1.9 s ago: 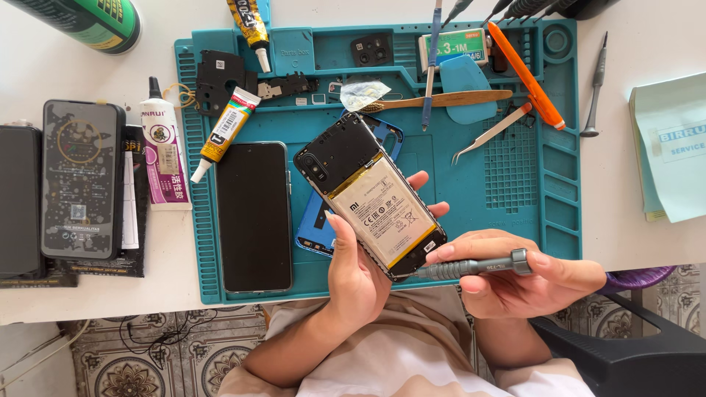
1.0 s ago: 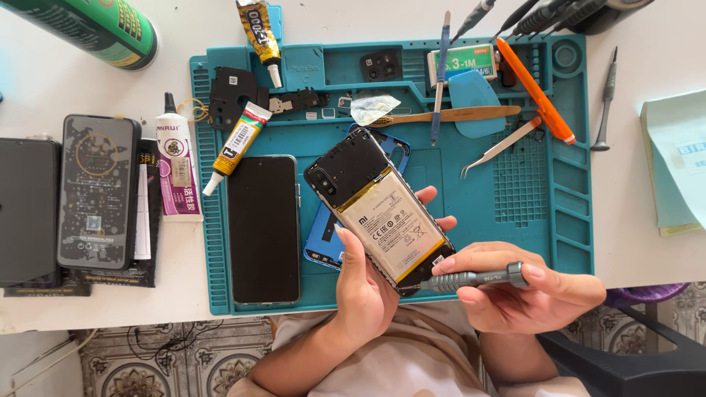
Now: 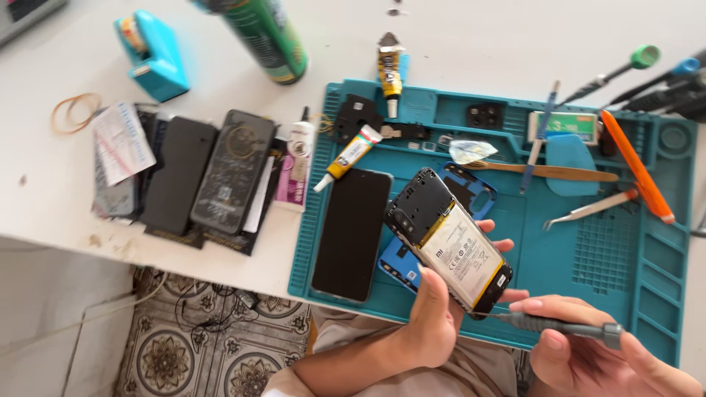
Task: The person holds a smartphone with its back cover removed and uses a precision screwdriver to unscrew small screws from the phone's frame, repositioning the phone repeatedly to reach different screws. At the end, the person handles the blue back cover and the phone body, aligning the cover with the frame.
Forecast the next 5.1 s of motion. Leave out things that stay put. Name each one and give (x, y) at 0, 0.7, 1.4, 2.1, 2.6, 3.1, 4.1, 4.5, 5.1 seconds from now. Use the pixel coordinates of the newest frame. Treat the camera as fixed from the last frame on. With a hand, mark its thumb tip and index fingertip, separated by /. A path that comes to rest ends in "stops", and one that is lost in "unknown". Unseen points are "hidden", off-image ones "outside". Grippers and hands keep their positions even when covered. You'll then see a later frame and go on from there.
smartphone with exposed battery: (449, 243) (420, 238) (414, 237) (436, 253) (431, 261) (431, 257) (429, 251) (424, 247) (434, 258)
gray precision screwdriver with ribbed grip: (554, 324) (530, 300) (532, 321) (592, 312) (588, 320) (591, 329) (589, 333) (578, 322) (577, 317)
left hand: (422, 272)/(467, 218) (419, 272)/(422, 211) (396, 284)/(421, 215) (494, 293)/(491, 244) (493, 295)/(497, 263) (487, 299)/(496, 265) (485, 291)/(491, 250) (441, 280)/(468, 226) (455, 297)/(478, 233)
right hand: (592, 332)/(550, 309) (523, 312)/(586, 306) (519, 329)/(600, 331) (593, 321)/(678, 331) (581, 324)/(677, 344) (582, 332)/(679, 357) (583, 331)/(679, 363) (570, 324)/(671, 364) (566, 316)/(663, 349)

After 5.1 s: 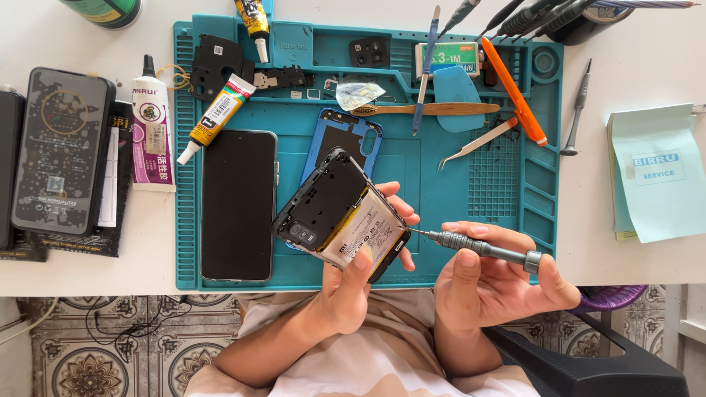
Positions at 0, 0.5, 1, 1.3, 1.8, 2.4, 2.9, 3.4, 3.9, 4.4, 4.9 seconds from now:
smartphone with exposed battery: (342, 217) (297, 220) (304, 216) (301, 214) (303, 211) (323, 200) (341, 186) (315, 192) (307, 193) (313, 182) (339, 133)
gray precision screwdriver with ribbed grip: (479, 247) (449, 281) (440, 270) (433, 267) (426, 261) (427, 256) (439, 221) (410, 244) (401, 250) (408, 232) (453, 179)
left hand: (364, 254)/(385, 183) (323, 267)/(311, 169) (331, 262)/(317, 167) (327, 258)/(313, 168) (324, 262)/(316, 169) (354, 242)/(345, 172) (369, 211)/(362, 160) (322, 225)/(333, 161) (309, 225)/(320, 159) (322, 220)/(324, 151) (356, 176)/(384, 151)
right hand: (469, 248)/(545, 260) (437, 285)/(513, 284) (433, 274)/(502, 273) (433, 273)/(494, 266) (415, 279)/(484, 254) (445, 273)/(485, 245) (435, 215)/(496, 194) (409, 253)/(468, 231) (394, 240)/(446, 231) (406, 219)/(457, 211) (447, 189)/(450, 137)

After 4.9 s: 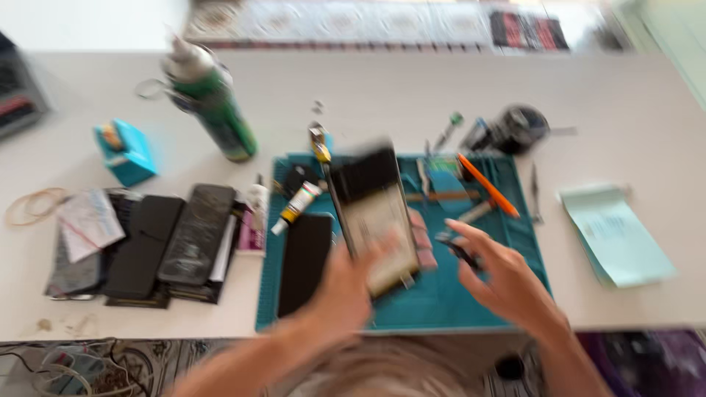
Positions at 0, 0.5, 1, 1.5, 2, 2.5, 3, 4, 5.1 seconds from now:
smartphone with exposed battery: (373, 218) (349, 168) (349, 187) (353, 190) (359, 193) (359, 196) (358, 197) (351, 191) (343, 194)
wooden toothbrush: (443, 196) (443, 196) (426, 190) (428, 175) (399, 182) (391, 207) (393, 205) (448, 203) (448, 203)
left hand: (387, 245)/(405, 232) (346, 138)/(370, 144) (319, 134)/(363, 123) (327, 136)/(372, 128) (343, 144)/(385, 131) (341, 148)/(386, 139) (337, 148)/(384, 138) (317, 138)/(370, 131) (305, 147)/(351, 129)
right hand: (460, 269)/(454, 227) (432, 222)/(430, 206) (436, 180)/(441, 179) (430, 162)/(448, 175) (419, 178)/(431, 185) (399, 207)/(415, 204) (402, 207)/(415, 202) (442, 185)/(456, 179) (402, 209)/(409, 200)

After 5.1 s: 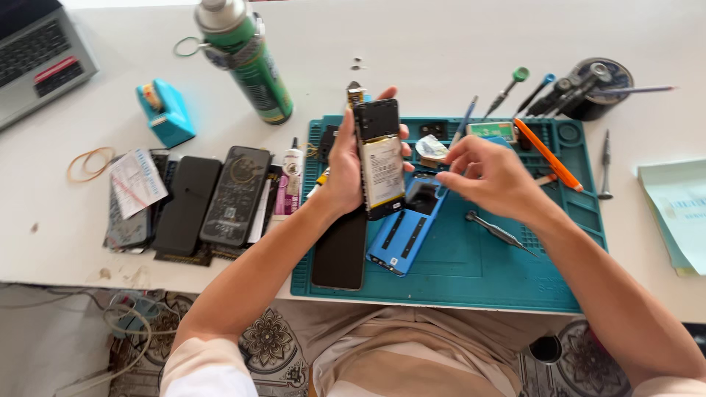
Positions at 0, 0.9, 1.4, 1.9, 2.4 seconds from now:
smartphone with exposed battery: (381, 160) (382, 163) (395, 159) (401, 171) (415, 177)
blue phone back cover: (406, 225) (397, 214) (406, 217) (426, 218) (430, 178)
left hand: (343, 108)/(392, 88) (343, 111)/(393, 95) (365, 120)/(392, 97) (380, 131)/(397, 105) (411, 161)/(407, 106)
right hand: (443, 178)/(452, 168) (423, 192)/(414, 150) (415, 205)/(440, 133) (427, 213)/(452, 131) (426, 197)/(440, 134)

